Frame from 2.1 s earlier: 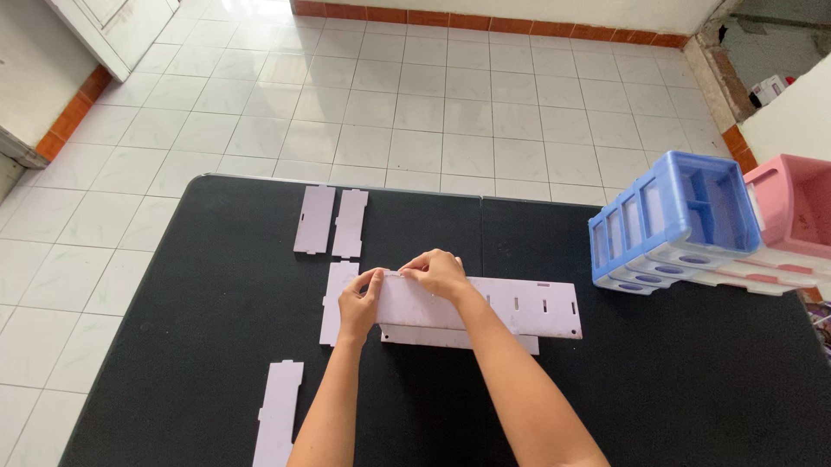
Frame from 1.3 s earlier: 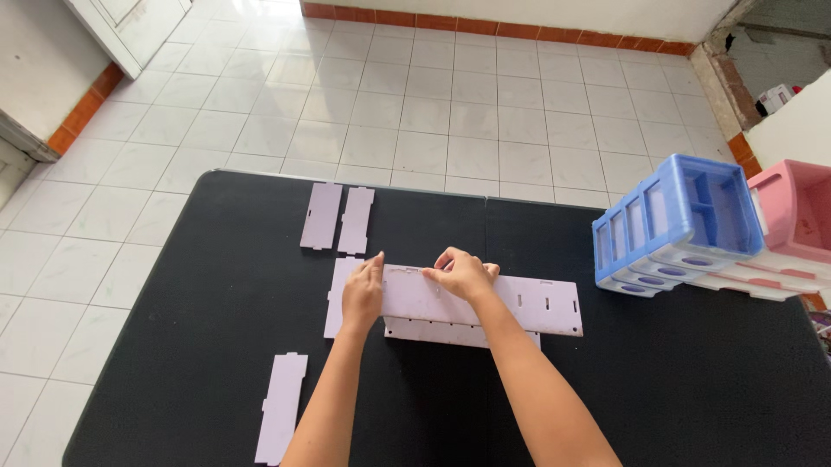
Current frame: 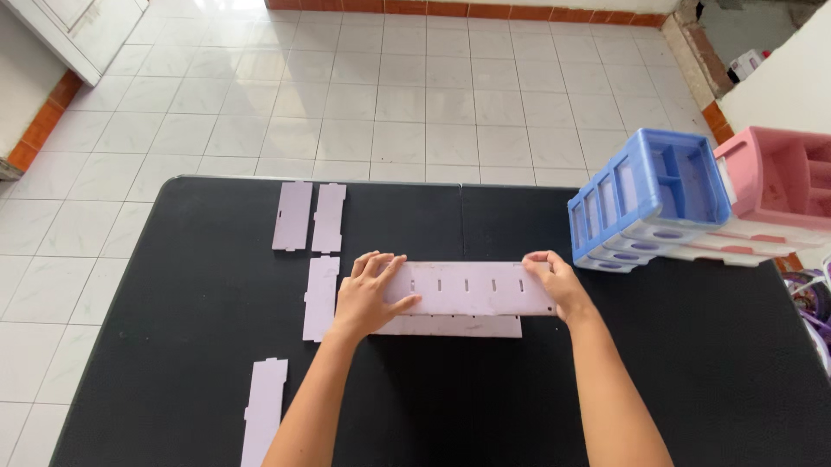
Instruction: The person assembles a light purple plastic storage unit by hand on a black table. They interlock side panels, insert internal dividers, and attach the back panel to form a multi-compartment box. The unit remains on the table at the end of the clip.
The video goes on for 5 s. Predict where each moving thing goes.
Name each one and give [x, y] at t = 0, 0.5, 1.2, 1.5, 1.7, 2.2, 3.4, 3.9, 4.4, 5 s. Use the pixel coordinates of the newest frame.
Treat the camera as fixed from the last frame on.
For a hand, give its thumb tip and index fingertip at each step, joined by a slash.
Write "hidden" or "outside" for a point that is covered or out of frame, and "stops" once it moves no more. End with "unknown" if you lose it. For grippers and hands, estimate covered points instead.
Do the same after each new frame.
light purple slotted storage unit frame: [454, 296] [457, 301] [449, 269] [438, 270] [435, 275] [446, 264] [452, 282] [520, 320] [517, 316] [402, 303]
light purple panel with one slot: [292, 215] [292, 215] [292, 215] [292, 215] [292, 215] [292, 215] [292, 215] [299, 255] [306, 238] [364, 186]
left hand: [420, 301]/[402, 258] [425, 331]/[404, 264] [388, 335]/[373, 276] [395, 316]/[387, 281] [402, 304]/[359, 243] [418, 258]/[380, 213] [305, 280]/[285, 276] [329, 289]/[277, 277] [322, 264]/[316, 256] [353, 222]/[351, 207]
right hand: [527, 263]/[525, 261] [514, 324]/[517, 319] [525, 260]/[539, 229] [490, 277]/[511, 219] [487, 271]/[520, 208] [484, 248]/[513, 198] [582, 270]/[558, 259] [576, 333]/[573, 323] [584, 313]/[576, 302] [557, 258]/[560, 228]

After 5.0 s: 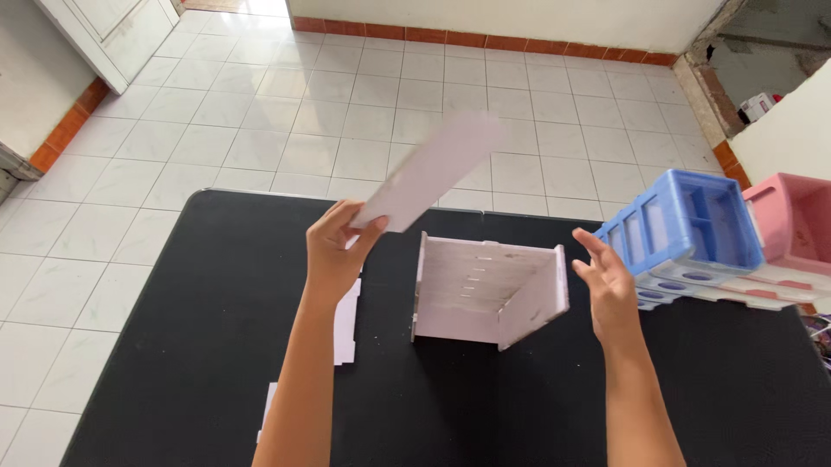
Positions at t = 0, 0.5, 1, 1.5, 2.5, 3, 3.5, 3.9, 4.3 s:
light purple slotted storage unit frame: [483, 288] [483, 288] [483, 288] [483, 288] [467, 267] stops
light purple panel with one slot: [426, 175] [516, 177] [484, 198] [480, 229] [475, 235] [471, 235] [473, 230] stops
left hand: [385, 219]/[383, 205] [479, 242]/[477, 224] [380, 191]/[390, 185] [414, 222]/[409, 196] [413, 261]/[403, 231] [408, 259]/[401, 229] [400, 257]/[400, 226] [404, 262]/[405, 229] [454, 284]/[439, 185]
right hand: [577, 264]/[580, 235] [515, 222]/[519, 192] [508, 213]/[500, 190] [498, 250]/[480, 230] [487, 272]/[468, 241] [475, 275]/[461, 246] [472, 274]/[461, 245] [475, 275]/[460, 246] [473, 284]/[460, 230]

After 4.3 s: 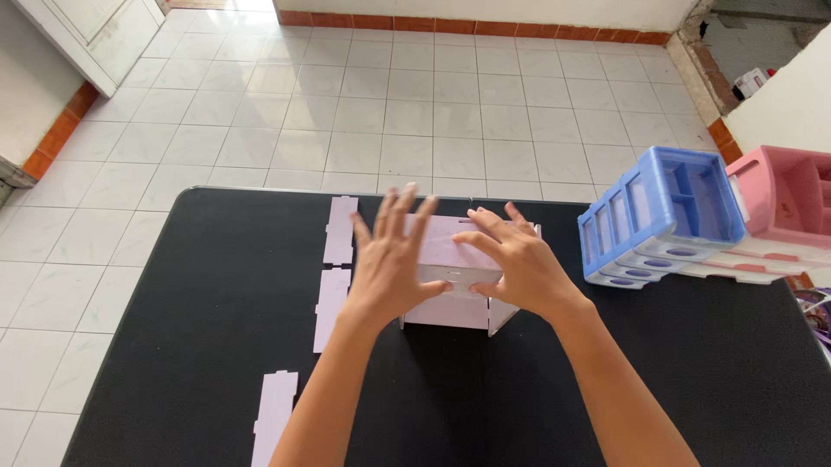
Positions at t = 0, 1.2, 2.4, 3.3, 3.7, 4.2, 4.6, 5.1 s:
light purple panel with one slot: [462, 243] [472, 250] [468, 245] [463, 263] [457, 240] [456, 256] [474, 264] [468, 262]
left hand: [448, 292]/[431, 192] [465, 289]/[476, 227] [461, 281]/[459, 224] [462, 298]/[461, 233] [453, 272]/[445, 216] [442, 248]/[432, 233] [443, 268]/[448, 252] [439, 249]/[442, 252]
right hand: [467, 291]/[452, 237] [506, 287]/[538, 218] [477, 280]/[467, 218] [481, 272]/[470, 228] [475, 279]/[477, 247] [469, 241]/[460, 241] [468, 251]/[470, 245] [462, 244]/[463, 238]

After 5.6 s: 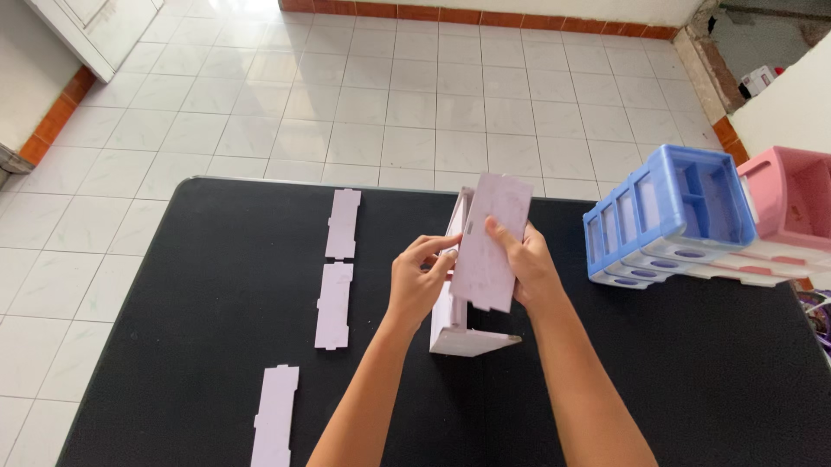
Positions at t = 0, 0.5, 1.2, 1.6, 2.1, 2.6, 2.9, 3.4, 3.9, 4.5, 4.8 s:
light purple panel with one slot: [492, 243] [498, 244] [482, 255] [476, 252] [472, 252] [472, 251] [475, 254] stops
left hand: [454, 250]/[462, 235] [442, 243]/[453, 235] [453, 241]/[453, 231] [449, 237]/[449, 231] [445, 238]/[437, 227] [457, 223]/[449, 181] [513, 241]/[472, 187] [513, 255]/[478, 193] [512, 250]/[460, 186] [516, 247]/[463, 185] [516, 243]/[464, 188]
right hand: [490, 221]/[488, 217] [494, 229]/[487, 229] [476, 237]/[479, 228] [468, 234]/[473, 224] [464, 236]/[468, 226] [519, 207]/[521, 189] [502, 204]/[492, 185] [506, 193]/[493, 180] [509, 206]/[488, 190] [519, 207]/[498, 184] [523, 209]/[495, 183]

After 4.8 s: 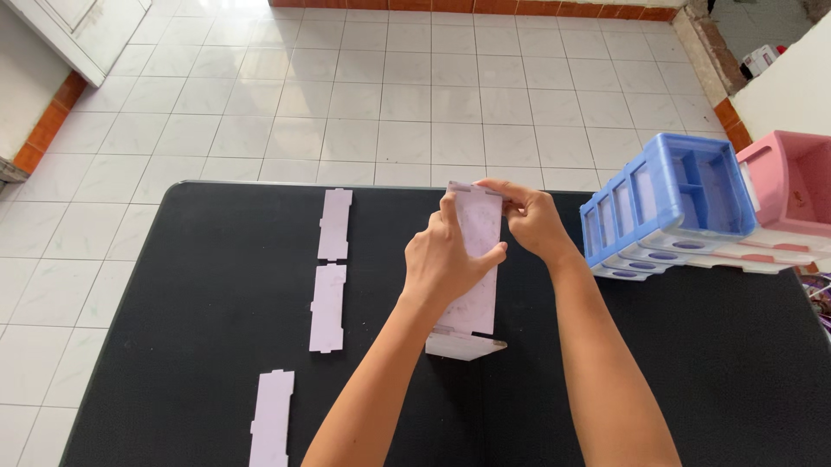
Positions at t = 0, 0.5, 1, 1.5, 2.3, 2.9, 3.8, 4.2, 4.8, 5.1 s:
light purple slotted storage unit frame: [465, 282] [466, 282] [462, 283] [467, 283] [469, 292] [468, 292] [453, 279] [446, 258] [435, 256] [431, 254]
light purple panel with one slot: [469, 261] [471, 262] [466, 263] [472, 261] [475, 271] [472, 274] [463, 259] [454, 239] [441, 238] [437, 230]
left hand: [504, 247]/[449, 192] [505, 253]/[450, 198] [503, 252]/[456, 206] [469, 235]/[450, 187] [452, 252]/[453, 217] [486, 278]/[454, 220] [450, 336]/[379, 271] [414, 291]/[379, 230] [384, 275]/[367, 201] [378, 270]/[361, 199]
right hand: [512, 209]/[482, 184] [517, 209]/[484, 184] [514, 211]/[479, 186] [484, 198]/[479, 183] [462, 204]/[479, 193] [475, 195]/[479, 196] [468, 202]/[492, 189] [489, 200]/[501, 196] [417, 287]/[423, 196] [425, 263]/[416, 194]

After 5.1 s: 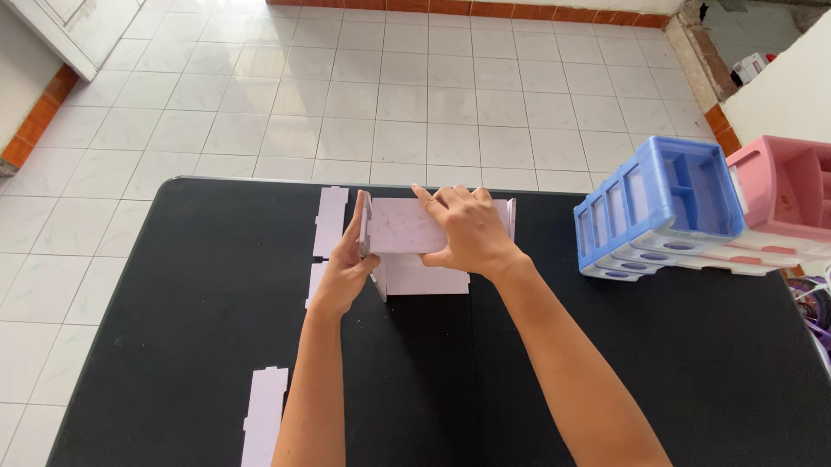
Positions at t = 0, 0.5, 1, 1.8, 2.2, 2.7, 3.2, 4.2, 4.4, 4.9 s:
light purple slotted storage unit frame: [431, 249] [430, 247] [425, 246] [431, 251] [434, 252] [385, 248] [396, 281] [407, 304] stops
light purple panel with one slot: [438, 226] [438, 223] [430, 220] [437, 228] [441, 227] [457, 212] [498, 279] [508, 302] [511, 301] hidden
left hand: [377, 264]/[363, 193] [370, 264]/[365, 190] [366, 240]/[364, 187] [368, 243]/[365, 195] [371, 251]/[369, 196] [420, 242]/[431, 157] [479, 307]/[482, 235] [487, 335]/[498, 278] [487, 335]/[500, 278] [480, 328]/[502, 266]
right hand: [425, 258]/[417, 189] [426, 256]/[421, 189] [416, 250]/[421, 183] [413, 256]/[406, 195] [417, 258]/[409, 199] [444, 253]/[460, 190] [481, 309]/[489, 248] [508, 279]/[496, 272] [507, 278]/[494, 272] [515, 311]/[508, 302]

